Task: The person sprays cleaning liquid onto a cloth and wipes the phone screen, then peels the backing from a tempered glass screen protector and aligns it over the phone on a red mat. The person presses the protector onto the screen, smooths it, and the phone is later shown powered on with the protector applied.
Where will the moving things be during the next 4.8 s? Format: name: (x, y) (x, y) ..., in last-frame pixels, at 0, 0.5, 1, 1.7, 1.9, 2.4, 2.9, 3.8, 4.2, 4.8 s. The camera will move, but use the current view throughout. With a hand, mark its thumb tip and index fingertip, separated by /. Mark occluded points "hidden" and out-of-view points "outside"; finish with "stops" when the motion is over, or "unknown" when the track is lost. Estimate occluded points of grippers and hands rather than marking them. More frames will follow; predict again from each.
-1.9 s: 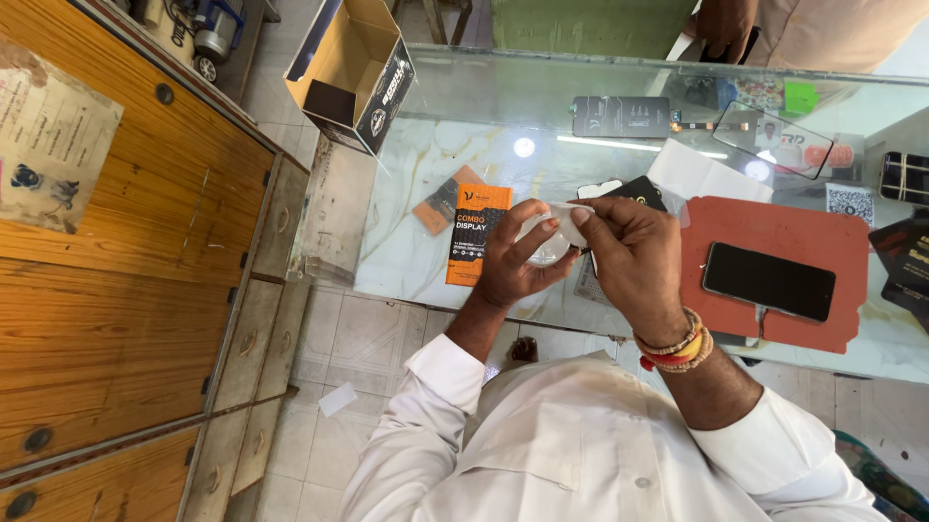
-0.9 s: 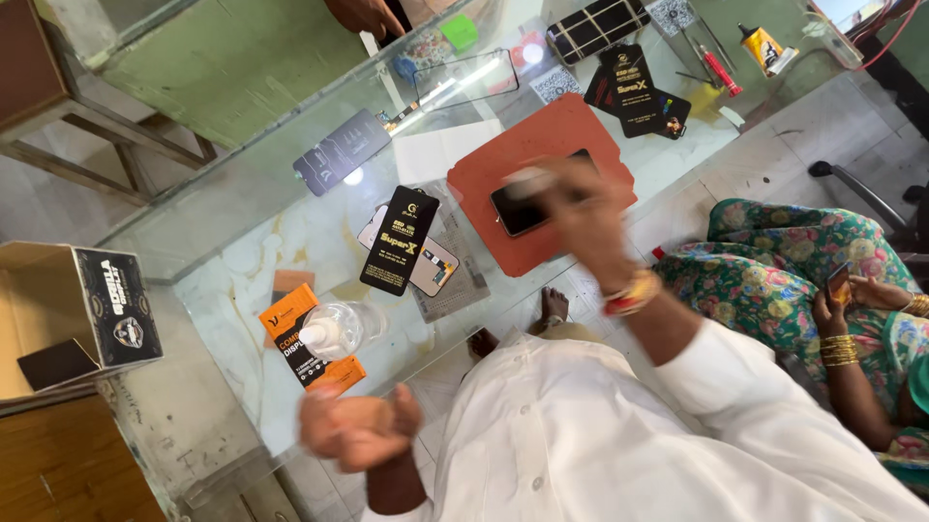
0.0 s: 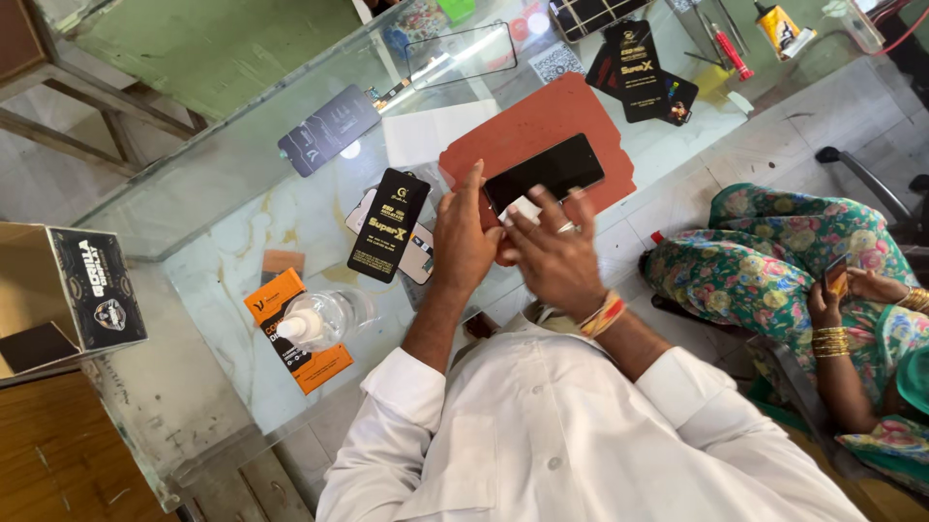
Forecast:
small white cleaning cloth: (520, 212) (593, 148) (527, 170) (502, 174) (504, 170) (526, 172) (511, 176) stops
left hand: (505, 231)/(476, 159) (504, 232)/(472, 166) (499, 225)/(468, 161) (486, 204)/(464, 150) (491, 193)/(487, 167) (498, 175)/(496, 170) (498, 173)/(498, 170) (486, 175)/(490, 171) stops
right hand: (529, 234)/(530, 206) (539, 216)/(555, 158) (506, 228)/(517, 159) (520, 260)/(499, 186) (531, 249)/(500, 179) (573, 244)/(526, 178) (558, 252)/(512, 186) (557, 258)/(507, 191) (564, 258)/(514, 192) (557, 257)/(508, 190)

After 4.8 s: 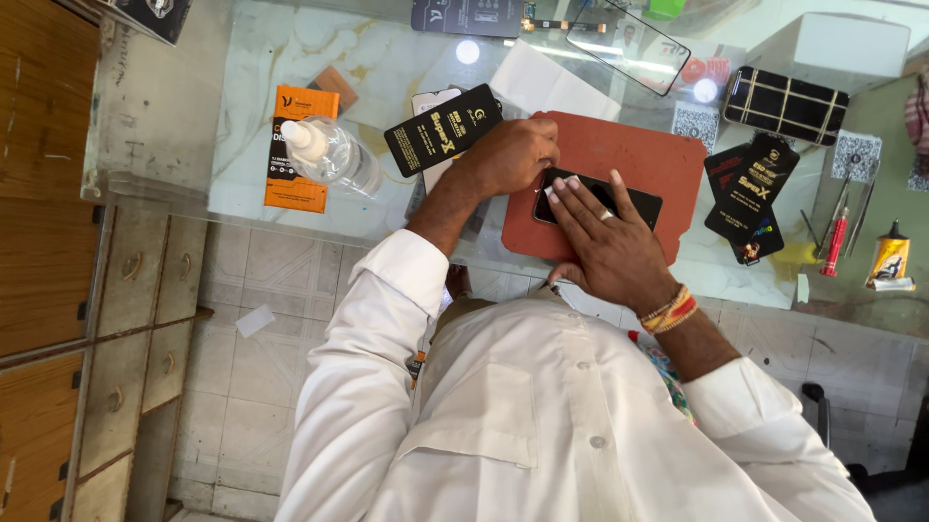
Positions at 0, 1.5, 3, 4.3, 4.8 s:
small white cleaning cloth: (560, 186) (559, 187) (541, 175) (592, 207) (573, 205)
black smartphone: (598, 204) (595, 203) (596, 193) (589, 194) (581, 185)
left hand: (549, 165)/(551, 166) (549, 160)/(548, 161) (523, 205)/(519, 163) (552, 214)/(534, 182) (555, 207)/(530, 186)
right hand: (542, 277)/(553, 190) (542, 278)/(551, 195) (533, 267)/(537, 184) (608, 293)/(588, 219) (589, 271)/(572, 210)

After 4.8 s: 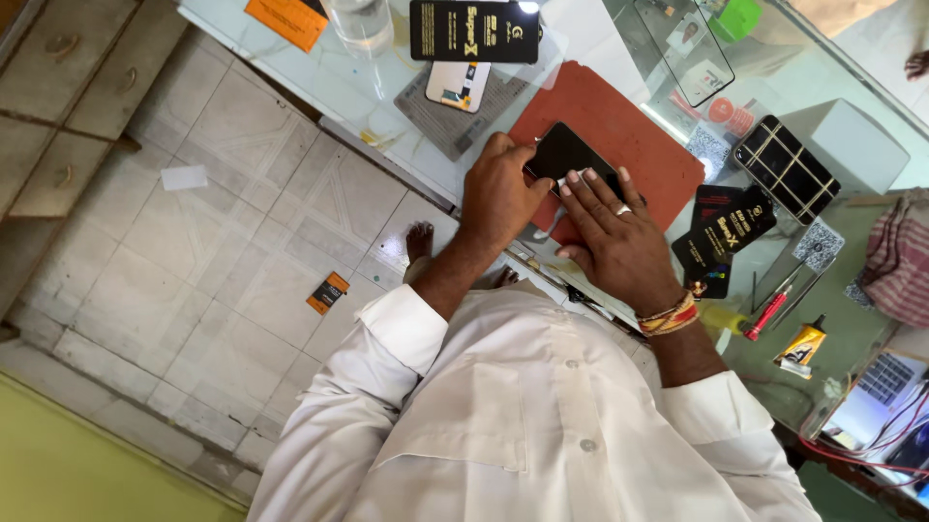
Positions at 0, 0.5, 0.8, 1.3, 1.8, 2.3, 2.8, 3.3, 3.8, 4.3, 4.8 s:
small white cleaning cloth: (568, 181) (566, 178) (564, 176) (562, 173) (558, 173) (550, 171) (544, 159) (542, 158) (538, 147) (542, 149) (544, 151)
black smartphone: (581, 170) (578, 164) (575, 162) (574, 161) (573, 159) (571, 156) stops
left hand: (547, 181)/(533, 149) (539, 169)/(528, 150) (530, 165)/(524, 148) (531, 163)/(520, 151) (529, 161)/(524, 145) (528, 163)/(523, 149) (527, 161)/(522, 147) (527, 158)/(524, 144) (525, 156)/(522, 144) (528, 154)/(522, 141) (520, 141)/(519, 136)

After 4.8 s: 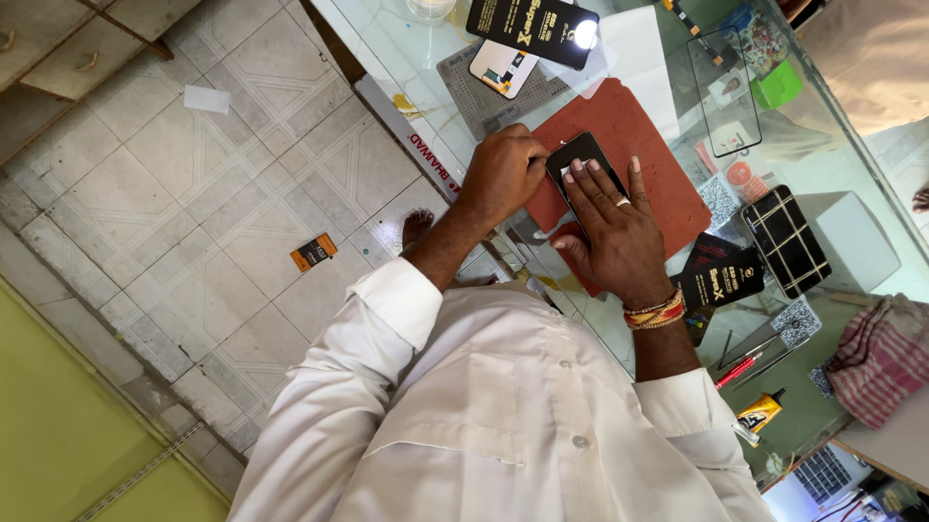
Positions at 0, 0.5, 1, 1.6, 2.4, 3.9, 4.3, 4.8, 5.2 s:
small white cleaning cloth: (569, 171) (566, 171) (564, 175) (550, 154) (577, 146) (567, 163) (566, 165) (560, 158) (578, 142)
left hand: (548, 157)/(548, 152) (545, 160)/(543, 157) (548, 161)/(544, 156) (544, 129)/(530, 140) (546, 170)/(562, 135) (548, 179)/(571, 127) (548, 181)/(578, 114) (545, 177)/(567, 131) (535, 177)/(557, 132)
right hand: (545, 242)/(566, 173) (541, 244)/(562, 173) (540, 245)/(559, 175) (523, 248)/(544, 173) (530, 216)/(571, 149) (556, 205)/(562, 166) (556, 207)/(561, 165) (545, 211)/(549, 162) (525, 206)/(549, 146)

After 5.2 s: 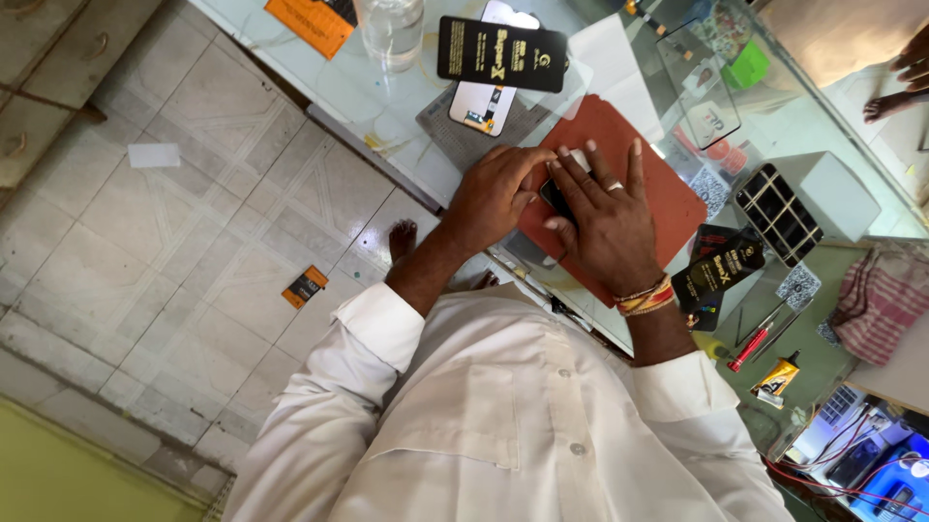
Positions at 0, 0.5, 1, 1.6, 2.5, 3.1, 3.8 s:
small white cleaning cloth: (575, 160) (575, 234) (565, 241) (570, 207) (602, 215) (602, 215) (583, 244)
left hand: (535, 194)/(550, 150) (540, 195)/(554, 156) (557, 203)/(559, 167) (556, 215)/(549, 208) (550, 215)/(541, 215) (528, 193)/(535, 172) (559, 216)/(550, 164)
right hand: (533, 229)/(547, 168) (569, 303)/(574, 237) (559, 308)/(564, 244) (559, 264)/(572, 209) (587, 250)/(597, 219) (586, 252)/(597, 219) (575, 302)/(584, 249)

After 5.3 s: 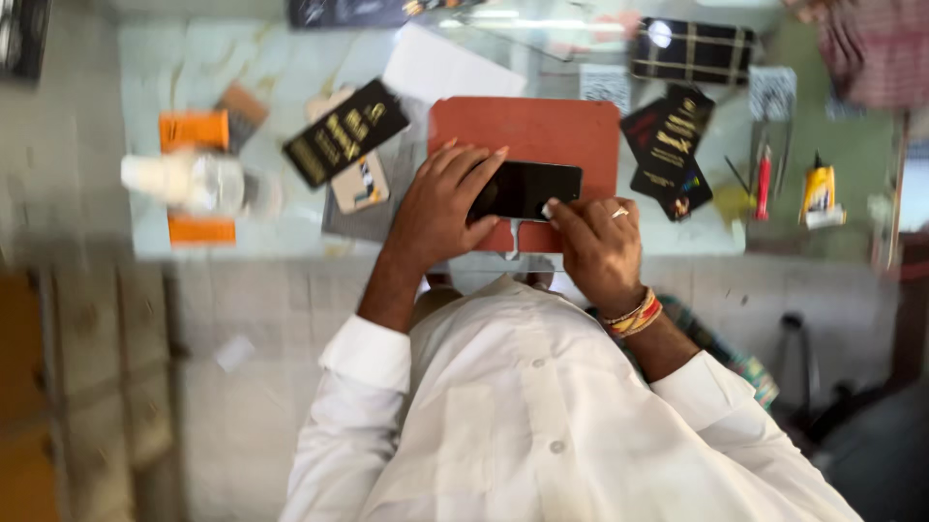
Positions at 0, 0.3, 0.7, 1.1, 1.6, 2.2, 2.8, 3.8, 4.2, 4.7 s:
small white cleaning cloth: (550, 209) (601, 226) (537, 258) (508, 260) (302, 211) (327, 198) (194, 144) (243, 123) (550, 185) (471, 204)
clear spray bottle: (206, 186) (206, 186) (206, 186) (206, 186) (206, 186) (206, 186) (207, 180) (227, 182) (215, 194) (215, 194)
left hand: (503, 236)/(510, 170) (508, 232)/(488, 167) (531, 246)/(529, 240) (475, 253)/(470, 252) (271, 204)/(313, 220) (293, 217)/(286, 218) (262, 206)/(149, 155) (283, 215)/(181, 152) (342, 290)/(325, 280) (486, 259)/(456, 177)
right hand: (562, 216)/(553, 206) (615, 220)/(607, 217) (560, 252)/(543, 249) (508, 268)/(507, 261) (319, 223)/(301, 214) (338, 208)/(331, 185) (197, 149)/(205, 133) (253, 124)/(251, 122) (547, 203)/(542, 181) (469, 258)/(484, 193)

